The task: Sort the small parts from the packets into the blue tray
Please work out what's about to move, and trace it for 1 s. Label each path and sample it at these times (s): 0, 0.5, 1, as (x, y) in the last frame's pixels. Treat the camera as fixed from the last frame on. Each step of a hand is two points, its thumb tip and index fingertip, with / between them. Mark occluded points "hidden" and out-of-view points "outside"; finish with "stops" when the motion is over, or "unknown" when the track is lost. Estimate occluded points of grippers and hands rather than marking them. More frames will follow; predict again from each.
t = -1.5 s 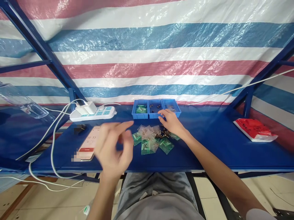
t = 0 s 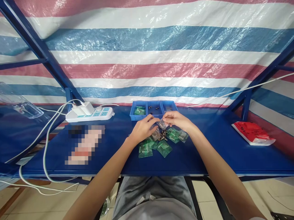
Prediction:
small clear plastic packet of parts: (162, 124) (156, 121) (155, 122)
left hand: (157, 126)/(159, 122) (154, 121)/(155, 122) (154, 121)/(154, 123)
right hand: (163, 120)/(164, 122) (156, 118)/(155, 119) (156, 121)/(156, 123)

